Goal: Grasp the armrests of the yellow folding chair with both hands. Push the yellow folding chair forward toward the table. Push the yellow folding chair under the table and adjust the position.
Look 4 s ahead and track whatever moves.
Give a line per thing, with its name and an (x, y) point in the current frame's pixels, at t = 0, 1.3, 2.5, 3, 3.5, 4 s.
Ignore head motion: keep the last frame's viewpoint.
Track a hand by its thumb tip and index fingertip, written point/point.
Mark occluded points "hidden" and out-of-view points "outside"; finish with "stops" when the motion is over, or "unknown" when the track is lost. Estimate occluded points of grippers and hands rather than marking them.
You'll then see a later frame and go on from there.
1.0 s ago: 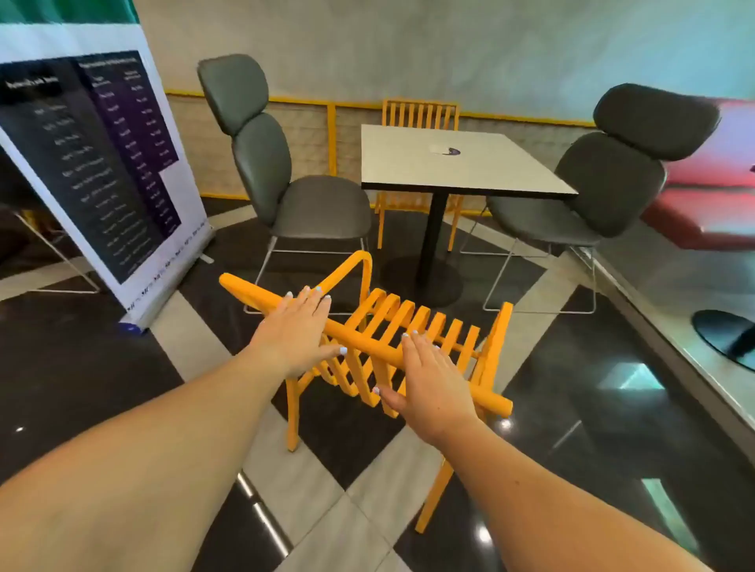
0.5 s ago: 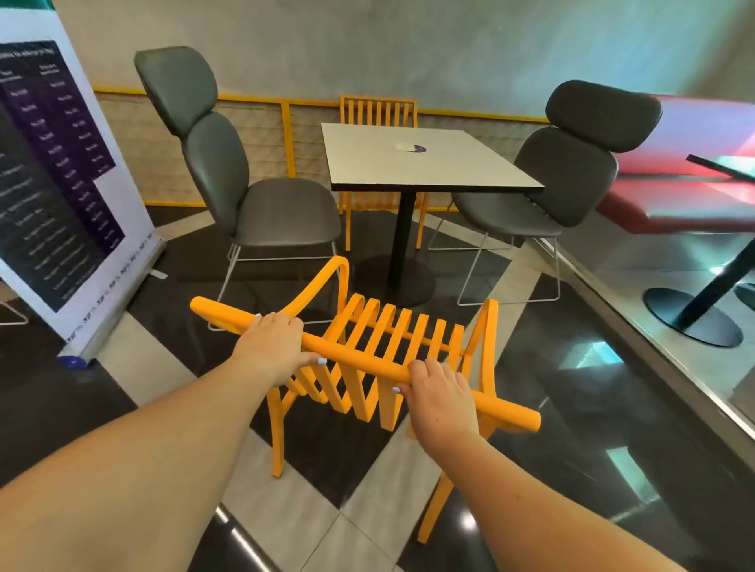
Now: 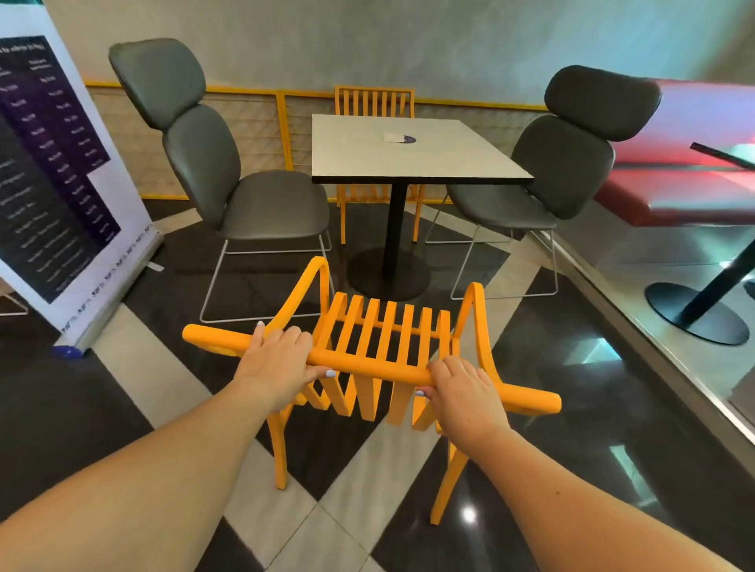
yellow slatted armchair: (375, 367) (480, 297) (436, 208) (425, 201) (440, 201) (447, 196)
left hand: (332, 365)/(312, 356) (462, 304)/(446, 298) (418, 213)/(413, 208) (413, 207)/(402, 205) (435, 206)/(426, 203) (443, 201)/(433, 201)
right hand: (416, 382)/(423, 369) (531, 305)/(535, 303) (469, 214)/(473, 214) (440, 212)/(446, 210) (464, 209)/(469, 209) (465, 208)/(469, 204)

